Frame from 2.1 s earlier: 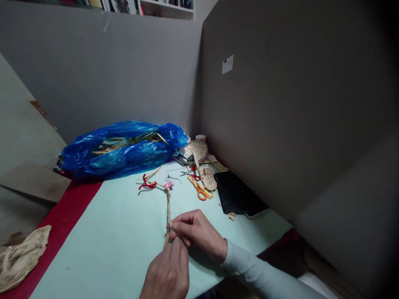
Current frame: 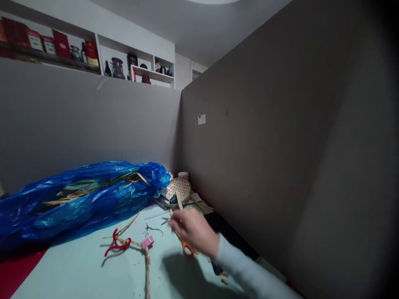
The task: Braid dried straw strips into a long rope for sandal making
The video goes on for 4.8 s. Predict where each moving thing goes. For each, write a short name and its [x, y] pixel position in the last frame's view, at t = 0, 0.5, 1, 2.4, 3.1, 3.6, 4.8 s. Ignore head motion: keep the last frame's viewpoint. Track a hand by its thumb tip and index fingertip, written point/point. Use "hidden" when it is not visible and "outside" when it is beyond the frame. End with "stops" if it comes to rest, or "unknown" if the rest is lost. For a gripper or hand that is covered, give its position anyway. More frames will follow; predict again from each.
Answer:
braided straw rope: hidden hidden hidden [150, 296] [150, 283] [149, 275] outside
wide dried straw strip: [180, 200] [179, 198] [172, 292] outside outside outside outside
right hand: [171, 230]/[172, 235] [177, 194]/[178, 194] [166, 282]/[172, 276] outside outside outside outside

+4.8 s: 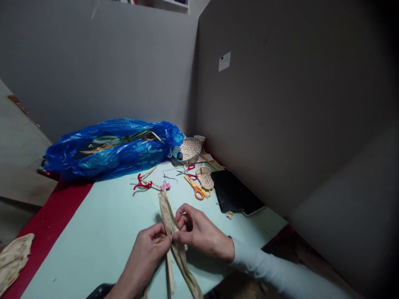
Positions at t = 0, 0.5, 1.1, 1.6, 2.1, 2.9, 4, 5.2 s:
braided straw rope: [168, 241] [167, 217] [167, 214] [166, 214] [167, 212] [167, 210] [169, 217] [172, 217]
wide dried straw strip: [178, 243] [227, 161] [174, 164] stops
narrow dried straw strip: hidden [172, 240] [170, 233] [218, 215] [180, 218] [182, 223] [173, 229] [221, 234]
pointed dried straw strip: [147, 291] [146, 286] [145, 280] [146, 279] [147, 275] [148, 274] hidden outside
left hand: [178, 238]/[176, 238] [178, 232]/[174, 239] [176, 230]/[171, 235] [172, 224]/[167, 216] [173, 227]/[170, 225] [173, 227]/[170, 224] [173, 228]/[168, 229] [178, 229]/[178, 234]
right hand: [171, 243]/[176, 223] [218, 142]/[214, 135] [182, 264]/[171, 261] [207, 185]/[200, 199] [180, 216]/[179, 229] [179, 222]/[172, 232] [177, 228]/[175, 234] [181, 238]/[180, 237]

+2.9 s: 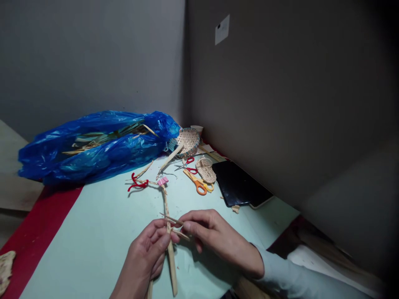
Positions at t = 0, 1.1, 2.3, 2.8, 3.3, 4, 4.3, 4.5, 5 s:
braided straw rope: [166, 211] [170, 218] [173, 218] [171, 219] [171, 219] [166, 221] stops
narrow dried straw strip: [185, 226] [176, 232] [229, 232] [239, 260] [238, 275] [158, 296] [163, 295] [162, 289] [162, 285]
pointed dried straw strip: [150, 289] hidden outside outside outside outside outside outside outside
left hand: [175, 231]/[172, 225] [175, 232]/[170, 231] [181, 231]/[181, 237] [182, 234]/[180, 236] [181, 235]/[181, 233] [178, 233]/[176, 234] [179, 236]/[178, 237] [177, 238]/[177, 237] [176, 235]/[174, 240]
right hand: [181, 226]/[174, 236] [180, 231]/[177, 236] [185, 241]/[184, 239] [183, 248]/[180, 249] [184, 256]/[172, 247] [182, 257]/[171, 232] [186, 247]/[175, 237] [185, 241]/[177, 236] [180, 238]/[184, 242]

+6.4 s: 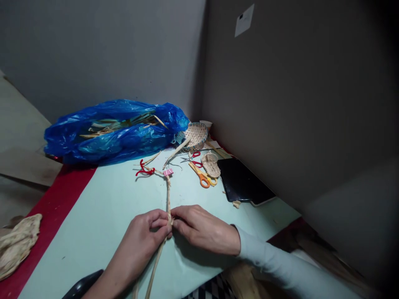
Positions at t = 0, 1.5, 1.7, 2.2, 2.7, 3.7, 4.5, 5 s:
narrow dried straw strip: [156, 262] [161, 256] [159, 258] [172, 259] [172, 254] [165, 250] [163, 259] [164, 258]
pointed dried straw strip: [136, 291] [137, 272] [141, 268] [149, 266] [147, 263] [149, 256] [147, 271] [151, 266]
left hand: [174, 229]/[174, 227] [168, 213]/[167, 215] [178, 216]/[172, 215] [179, 217]/[177, 208] [178, 218]/[174, 223] [177, 217]/[173, 229] [180, 223]/[177, 227] [181, 218]/[178, 229]
right hand: [175, 224]/[168, 228] [171, 216]/[168, 230] [171, 221]/[164, 228] [172, 231]/[166, 232] [180, 229]/[178, 223] [184, 211]/[182, 215] [176, 218]/[174, 219] [184, 221]/[179, 222]

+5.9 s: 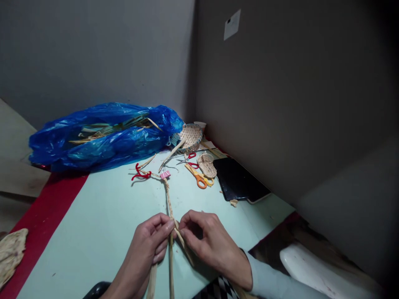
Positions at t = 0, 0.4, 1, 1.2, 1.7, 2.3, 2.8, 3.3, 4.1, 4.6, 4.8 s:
narrow dried straw strip: [171, 267] [168, 264] [172, 268] [185, 269] [188, 266] [191, 262] [189, 241] [217, 254] stops
pointed dried straw strip: [153, 278] [153, 275] [156, 271] [159, 271] [175, 273] [196, 269] [193, 247] [225, 256] [227, 261] [228, 264] [230, 263]
left hand: [179, 219]/[174, 232] [178, 218]/[174, 231] [177, 219]/[174, 231] [177, 219]/[176, 229] [177, 218]/[176, 227] [178, 217]/[179, 228] [171, 217]/[167, 235] [172, 221]/[168, 231] [176, 228]/[170, 239] [172, 223]/[175, 234] [171, 224]/[174, 237]
right hand: [182, 231]/[180, 236] [181, 222]/[179, 226] [174, 226]/[177, 216] [174, 231]/[182, 230] [180, 226]/[179, 230] [181, 222]/[179, 228] [178, 219]/[174, 222] [172, 218]/[173, 224] [175, 220]/[175, 228] [173, 216]/[177, 224] [175, 221]/[174, 226]

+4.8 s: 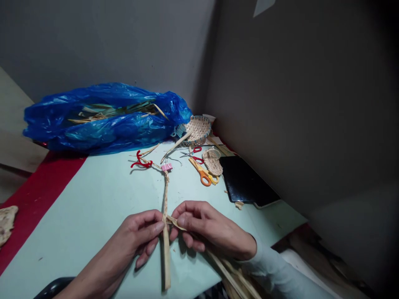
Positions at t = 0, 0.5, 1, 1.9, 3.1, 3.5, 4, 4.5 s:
braided straw rope: [165, 203] [162, 203] [155, 202] [159, 200] [164, 203] [165, 203] [167, 203] [169, 199]
narrow dried straw strip: [217, 262] [192, 218] [208, 200] [195, 253] [201, 259] [204, 272] [191, 270] [200, 266]
pointed dried straw strip: [236, 276] [240, 278] [233, 171] [212, 257] [215, 259] [211, 272] [211, 270] [215, 270]
left hand: [170, 220]/[172, 234] [165, 221]/[164, 229] [155, 224]/[156, 228] [164, 223]/[164, 233] [167, 224]/[163, 227] [173, 226]/[170, 217] [178, 225]/[171, 227] [177, 216]/[172, 224]
right hand: [175, 219]/[173, 224] [208, 216]/[200, 220] [246, 182]/[233, 176] [157, 222]/[171, 226] [173, 223]/[180, 230] [180, 220]/[182, 230] [173, 224]/[182, 228] [169, 224]/[186, 226]

